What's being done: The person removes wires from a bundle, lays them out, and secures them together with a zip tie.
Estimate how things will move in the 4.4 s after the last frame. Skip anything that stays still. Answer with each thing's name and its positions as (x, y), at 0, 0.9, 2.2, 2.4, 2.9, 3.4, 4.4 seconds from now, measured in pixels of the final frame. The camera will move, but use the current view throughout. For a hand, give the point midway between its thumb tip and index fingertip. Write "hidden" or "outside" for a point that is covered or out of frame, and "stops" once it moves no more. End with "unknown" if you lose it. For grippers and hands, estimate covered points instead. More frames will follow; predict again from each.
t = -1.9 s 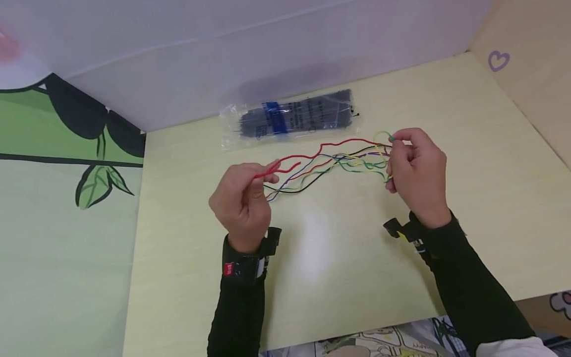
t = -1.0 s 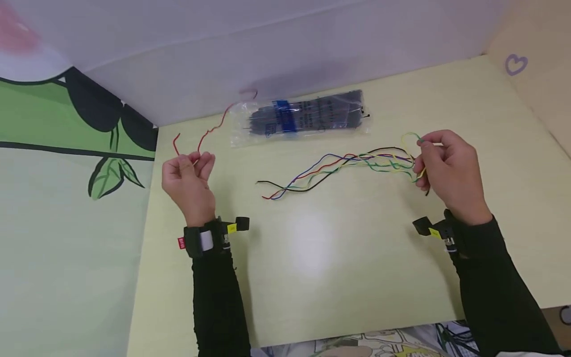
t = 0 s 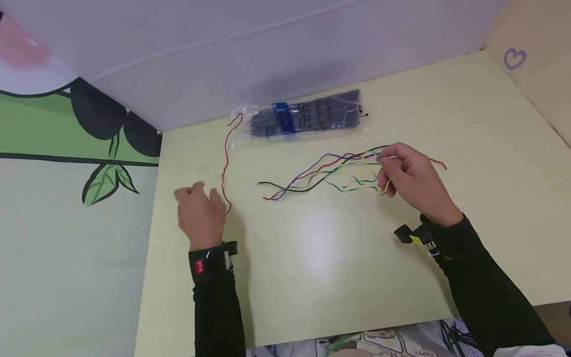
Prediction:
yellow-green wire: (348, 189) (342, 198) (307, 163) (309, 158) (315, 158) (310, 151) (304, 171)
left hand: (208, 187) (300, 176) (231, 149) (230, 163) (231, 172) (211, 166) (210, 164)
right hand: (369, 160) (367, 173) (348, 194) (362, 175) (385, 180) (379, 172) (370, 193)

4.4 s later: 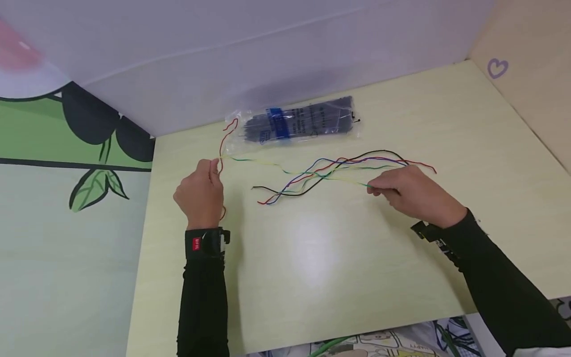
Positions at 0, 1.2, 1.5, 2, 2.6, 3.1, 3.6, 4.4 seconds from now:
yellow-green wire: (299, 174) (341, 161) (348, 167) (361, 167) (357, 156) (359, 152) (350, 158) (340, 163)
left hand: (205, 167) (254, 185) (251, 189) (271, 192) (249, 180) (256, 168) (272, 183) unknown
right hand: (363, 195) (406, 164) (425, 162) (441, 156) (448, 146) (447, 142) (409, 154) (410, 154)

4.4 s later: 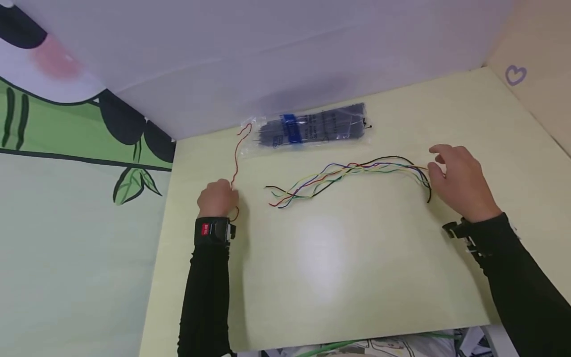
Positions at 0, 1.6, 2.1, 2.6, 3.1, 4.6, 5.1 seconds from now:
red wire: hidden (340, 188) (332, 179) (345, 190) (353, 173) (355, 163) (355, 167)
right hand: (421, 159) (384, 189) (413, 181) (420, 173) (411, 172) (405, 168) (403, 177)

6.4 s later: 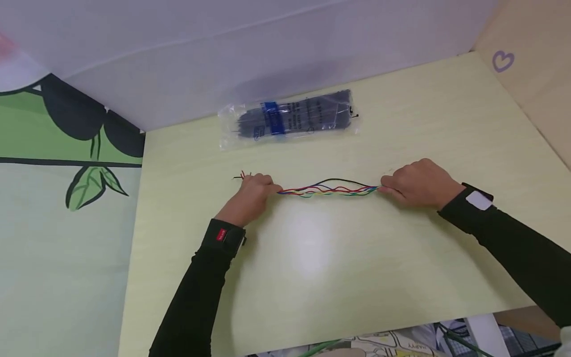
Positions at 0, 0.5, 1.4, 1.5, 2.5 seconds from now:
bundle of multicolored wires: (332, 189) (335, 186) (341, 170) (342, 170) hidden
red wire: (332, 190) (335, 188) (343, 178) (343, 179) hidden
left hand: (265, 192) (278, 198) (289, 195) (288, 197) unknown
right hand: (384, 189) (383, 188) (385, 164) (384, 166) unknown

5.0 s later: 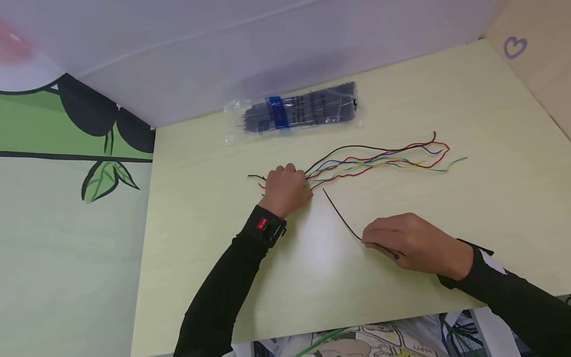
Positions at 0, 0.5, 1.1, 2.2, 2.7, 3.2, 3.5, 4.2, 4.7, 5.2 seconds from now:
black zip tie: (352, 230) (333, 211) (333, 206) (327, 202) (329, 204) (327, 202) (322, 201) (324, 193) (318, 193) (316, 194)
left hand: (296, 190) (297, 190) (297, 190) (298, 165) (288, 153) (293, 151) (295, 149) (297, 155) (300, 157) (303, 161)
right hand: (360, 242) (339, 225) (339, 225) (335, 221) (333, 220) (346, 236) (340, 230) (326, 231) (309, 178) (308, 177)

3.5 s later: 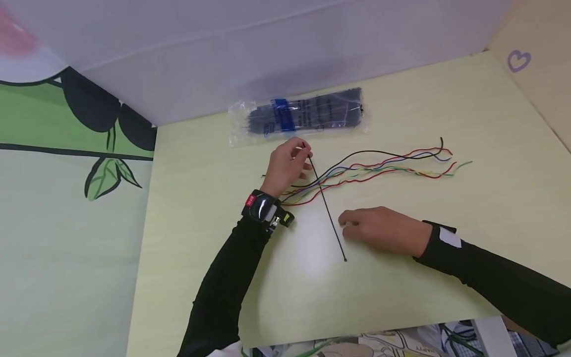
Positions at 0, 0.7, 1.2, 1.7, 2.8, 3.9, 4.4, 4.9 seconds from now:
bundle of multicolored wires: (359, 171) (359, 171) (359, 171) (359, 171) (359, 171) (342, 174) (347, 174) (356, 171)
black zip tie: (327, 205) (330, 197) (324, 197) (322, 198) (322, 208) (328, 173) stops
left hand: (302, 152) (303, 158) (306, 160) (310, 164) (316, 169) (310, 176) (311, 177) (314, 180)
right hand: (345, 235) (330, 236) (316, 182) (315, 181) (323, 171) (339, 165) (318, 172) (317, 168)

